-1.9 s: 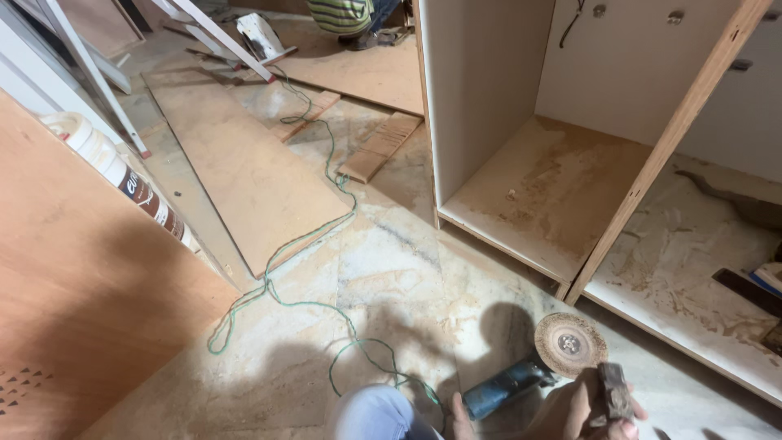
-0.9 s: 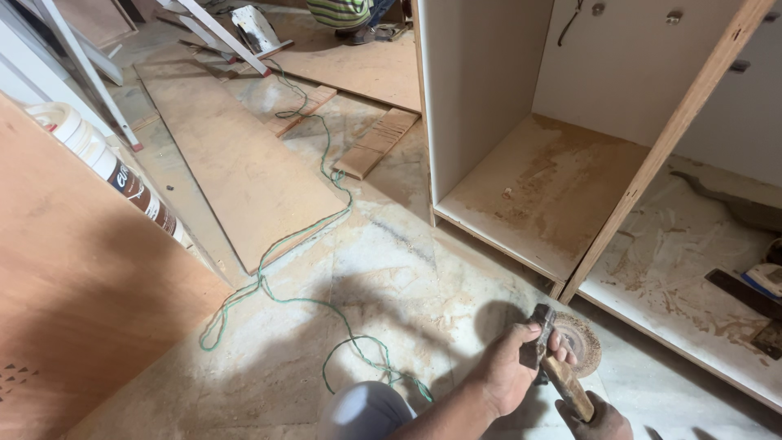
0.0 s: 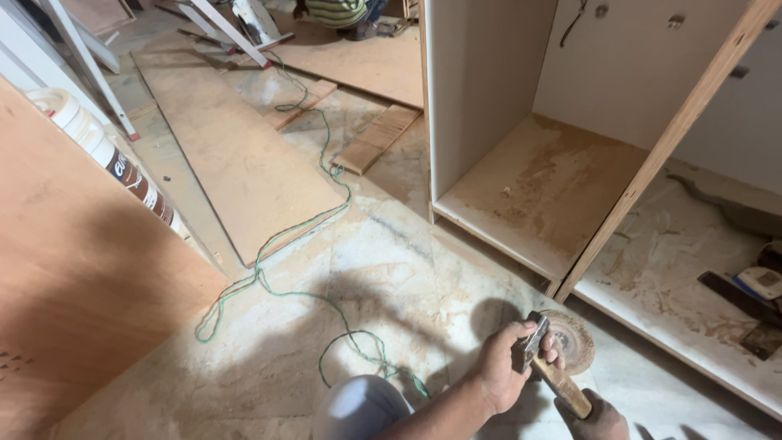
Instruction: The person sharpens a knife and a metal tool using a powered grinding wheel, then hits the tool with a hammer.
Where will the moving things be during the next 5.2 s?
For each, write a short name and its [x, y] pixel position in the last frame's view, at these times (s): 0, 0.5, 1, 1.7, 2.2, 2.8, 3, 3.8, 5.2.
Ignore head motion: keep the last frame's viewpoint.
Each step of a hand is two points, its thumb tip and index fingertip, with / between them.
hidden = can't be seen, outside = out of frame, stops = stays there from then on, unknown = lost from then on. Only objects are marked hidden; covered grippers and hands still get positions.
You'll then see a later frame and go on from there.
hammer with wooden handle: [560, 384] [558, 379] [558, 383] [571, 386] [554, 389] [543, 396] [558, 404] [633, 384] outside
left hand: [530, 324]/[543, 342] [525, 322]/[548, 330] [527, 328]/[538, 319] [539, 335]/[556, 326] [520, 332]/[528, 322] [525, 347]/[536, 348] [523, 334]/[537, 340] [564, 339]/[564, 323] [558, 413]/[531, 386]
right hand: [559, 403]/[572, 401] [558, 402]/[571, 398] [554, 404]/[567, 399] [559, 396]/[572, 403] [546, 390]/[561, 387] [532, 386]/[546, 360] [545, 392]/[605, 375] [563, 395]/[577, 379] [678, 414]/[679, 413]

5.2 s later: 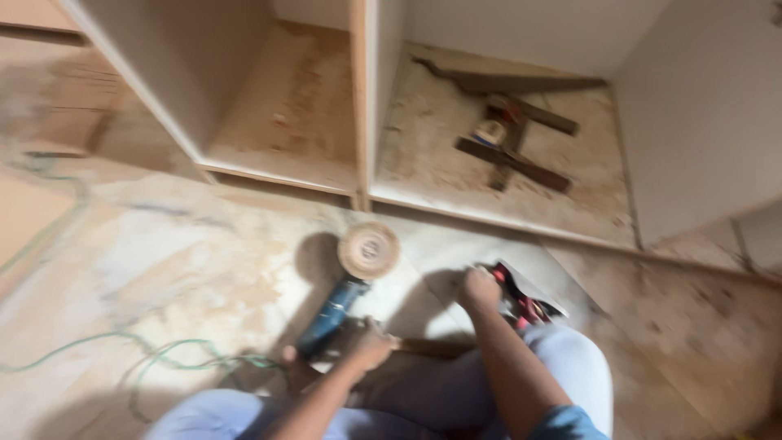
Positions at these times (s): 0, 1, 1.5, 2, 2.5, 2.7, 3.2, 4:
green chisel with pale wooden handle: hidden hidden hidden [444, 307] [427, 314] [421, 316] [419, 322] [428, 310]
right hand: [467, 284]/[468, 282] [452, 243]/[451, 259] [471, 238]/[448, 265] [489, 248]/[462, 271] [527, 259]/[484, 306] [531, 268]/[490, 313] [547, 284]/[496, 331] [502, 243]/[463, 268]

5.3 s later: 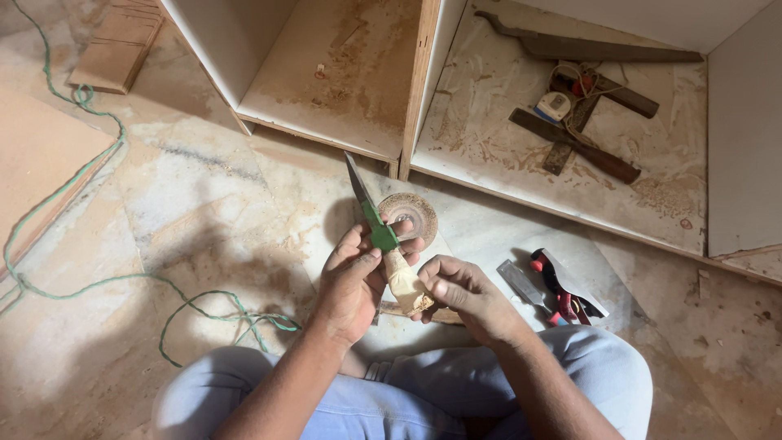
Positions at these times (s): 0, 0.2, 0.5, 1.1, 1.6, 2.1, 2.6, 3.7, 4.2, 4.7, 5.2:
green chisel with pale wooden handle: [381, 232] [387, 232] [396, 239] [425, 278] [421, 279] [417, 283] [417, 284] [460, 243] [456, 295] [482, 280] [453, 254]
blue angle grinder with round disc: [398, 232] [398, 232] [398, 232] [398, 232] [398, 232] [398, 232] [398, 232] [381, 254] [378, 261] stops
left hand: [381, 249]/[386, 215] [386, 252]/[390, 214] [399, 258]/[401, 219] [410, 266]/[417, 242] [395, 256]/[415, 239] [386, 245]/[402, 247] [366, 237]/[400, 239] [386, 254]/[360, 228] [398, 270]/[364, 249] [392, 271]/[361, 250] [372, 271]/[362, 252]
right hand: [437, 283]/[422, 285] [436, 291]/[425, 286] [442, 287]/[428, 279] [436, 286]/[424, 289] [433, 294]/[428, 304] [422, 303]/[420, 295] [422, 302]/[424, 274] [467, 242]/[446, 239] [442, 295]/[443, 294] [474, 284]/[473, 287] [466, 249]/[435, 247]

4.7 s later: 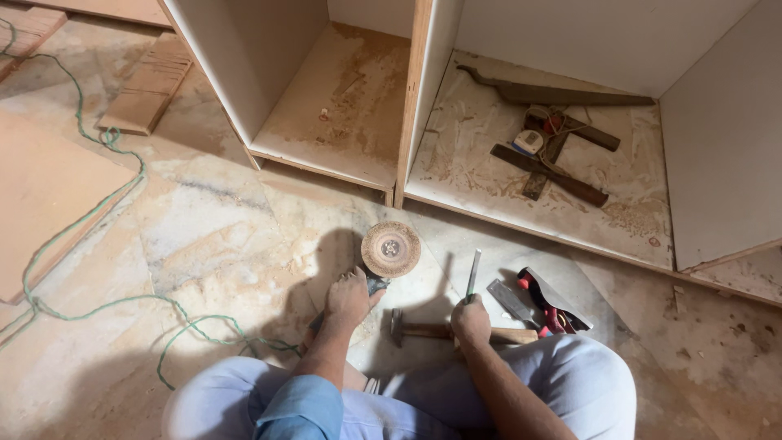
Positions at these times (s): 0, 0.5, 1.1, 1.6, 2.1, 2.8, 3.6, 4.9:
green chisel with pale wooden handle: [468, 299] [440, 268] [448, 264] [440, 264] [436, 260] [433, 261] [427, 252] [437, 278]
left hand: [384, 291]/[355, 272] [365, 291]/[356, 274] [373, 285]/[353, 276] [381, 290]/[353, 275] [382, 291]/[353, 275] [382, 290]/[354, 275] [380, 292]/[354, 274] [375, 284]/[353, 270]
right hand: [461, 303]/[461, 307] [452, 264]/[424, 263] [450, 280]/[448, 246] [447, 282]/[439, 252] [442, 279]/[434, 251] [442, 281]/[433, 253] [434, 270]/[425, 242] [449, 284]/[432, 268]

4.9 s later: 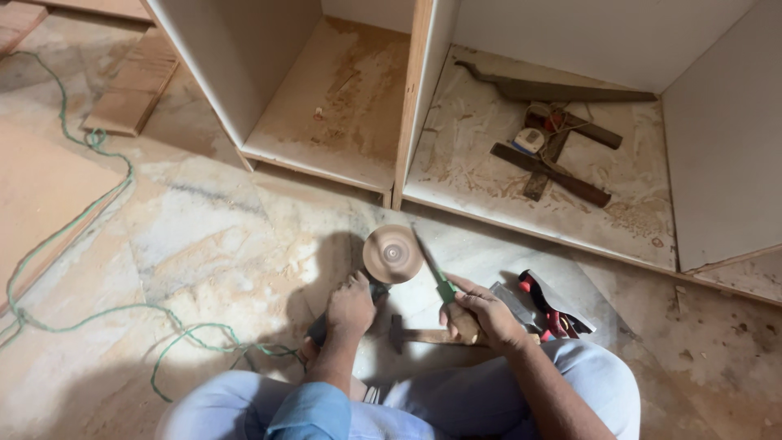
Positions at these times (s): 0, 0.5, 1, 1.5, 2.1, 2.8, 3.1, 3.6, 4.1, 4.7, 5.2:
green chisel with pale wooden handle: [445, 288] [448, 289] [445, 288] [442, 273] [442, 269] [452, 276] [444, 283] [448, 287] [447, 289] [451, 291] [459, 300]
blue angle grinder with round disc: [369, 286] [370, 285] [369, 286] [370, 284] [371, 285] [371, 284] [369, 284] [368, 282] [365, 286] [370, 303] [372, 307]
left hand: [380, 292]/[357, 277] [387, 294]/[360, 284] [386, 294]/[356, 285] [385, 294]/[356, 280] [387, 293]/[356, 279] [387, 293]/[355, 278] [371, 286]/[356, 274] [384, 290]/[356, 280] [378, 303]/[353, 287] [378, 311]/[356, 286] [369, 310]/[355, 284]
right hand: [458, 295]/[439, 277] [465, 300]/[437, 279] [461, 301]/[436, 276] [450, 293]/[442, 261] [452, 290]/[444, 264] [459, 296]/[454, 264] [463, 288]/[438, 274] [467, 293]/[437, 278] [469, 290]/[436, 290] [448, 290]/[424, 258] [439, 283]/[435, 265]

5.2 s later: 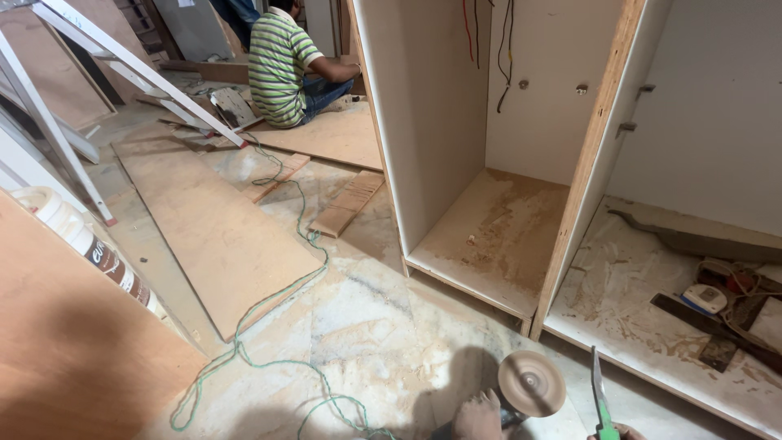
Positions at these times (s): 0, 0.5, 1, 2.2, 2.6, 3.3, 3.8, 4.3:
green chisel with pale wooden handle: [606, 423] [606, 417] [602, 403] [607, 399] [604, 405] [598, 407] [599, 398] [602, 399]
blue angle grinder with round disc: [502, 413] [500, 407] [500, 405] [500, 394] [503, 391] stops
left hand: [499, 416]/[487, 384] [496, 413]/[486, 384] [510, 420]/[484, 392] [514, 410]/[489, 379] [521, 408]/[491, 380] [504, 400]/[490, 376] [514, 406]/[491, 374] [519, 403]/[492, 374]
right hand: [583, 395]/[579, 379] [584, 399]/[588, 387] [605, 405]/[585, 393] [617, 409]/[597, 405] [620, 405]/[587, 410] [615, 407]/[584, 415] [606, 405]/[588, 406] [601, 415]/[601, 389]

